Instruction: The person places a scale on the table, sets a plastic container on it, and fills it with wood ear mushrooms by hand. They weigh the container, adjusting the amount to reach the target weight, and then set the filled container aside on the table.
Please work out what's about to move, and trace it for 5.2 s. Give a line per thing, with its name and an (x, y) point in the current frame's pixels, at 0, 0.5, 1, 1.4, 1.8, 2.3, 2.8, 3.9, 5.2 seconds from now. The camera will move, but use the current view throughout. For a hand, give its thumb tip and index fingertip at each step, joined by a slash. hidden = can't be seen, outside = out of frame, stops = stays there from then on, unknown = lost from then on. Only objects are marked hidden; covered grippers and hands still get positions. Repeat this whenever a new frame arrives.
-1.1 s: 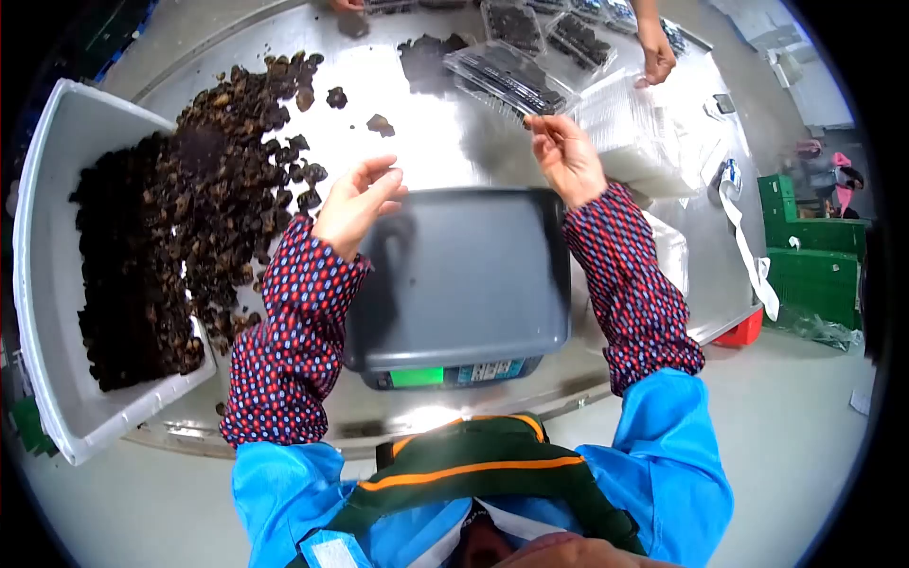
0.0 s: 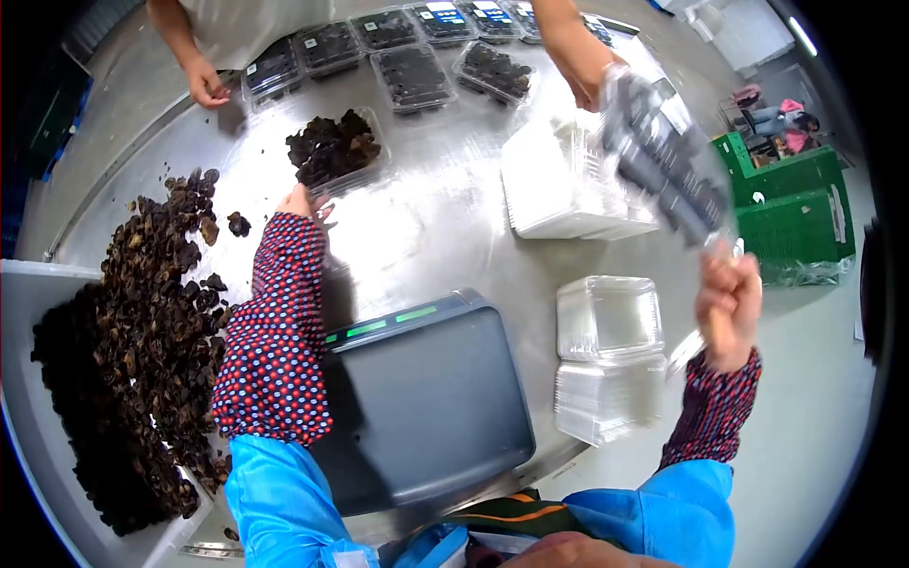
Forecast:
closed clear plastic container of mushrooms: (663, 159) (612, 61) (584, 73) (562, 83) stops
open clear clamshell container of mushrooms: (335, 148) (290, 237) (377, 420) (418, 450) (423, 542) (407, 514) (418, 460) (407, 459) (436, 408)
piece of wood ear mushroom: hidden hidden hidden hidden hidden hidden hidden (335, 520) (118, 250)
left hand: (306, 189)/(311, 193) (212, 287)/(230, 303) (309, 449)/(323, 455) (372, 411)/(367, 406) (321, 514)/(331, 507) (357, 518)/(341, 500) (362, 474)/(352, 463) (333, 533)/(325, 523) (104, 250)/(110, 248)
right hand: (726, 247)/(726, 245) (640, 68)/(625, 73) (661, 64)/(654, 64) (637, 331)/(627, 313) (569, 420)/(568, 395) (447, 450)/(431, 422) (469, 424)/(469, 384) (428, 476)/(421, 472) (532, 466)/(535, 457)

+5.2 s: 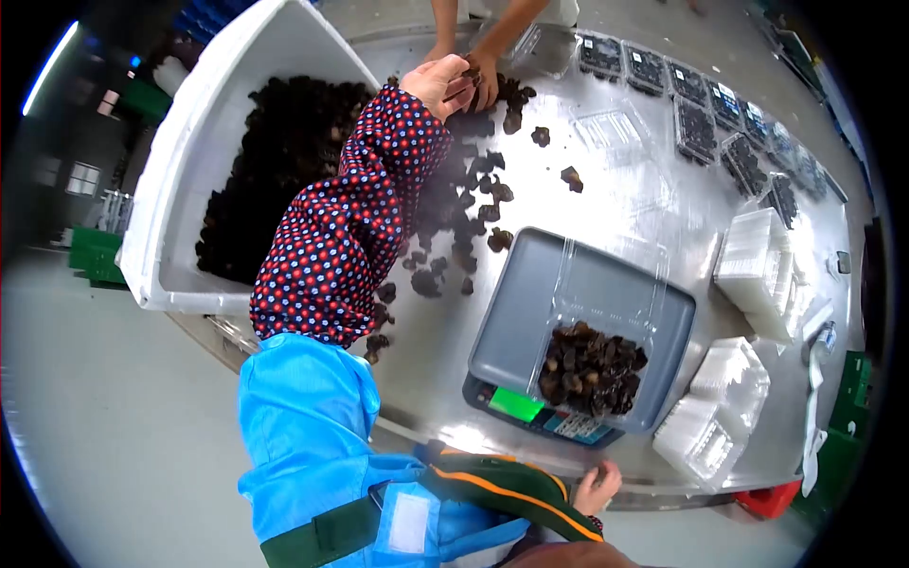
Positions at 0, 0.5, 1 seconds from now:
piece of wood ear mushroom: (470, 71) (445, 17) (472, 8)
left hand: (461, 61)/(460, 65) (438, 7)/(434, 11) outside
right hand: (597, 471)/(604, 465) (591, 450)/(597, 453) (587, 455)/(598, 454)

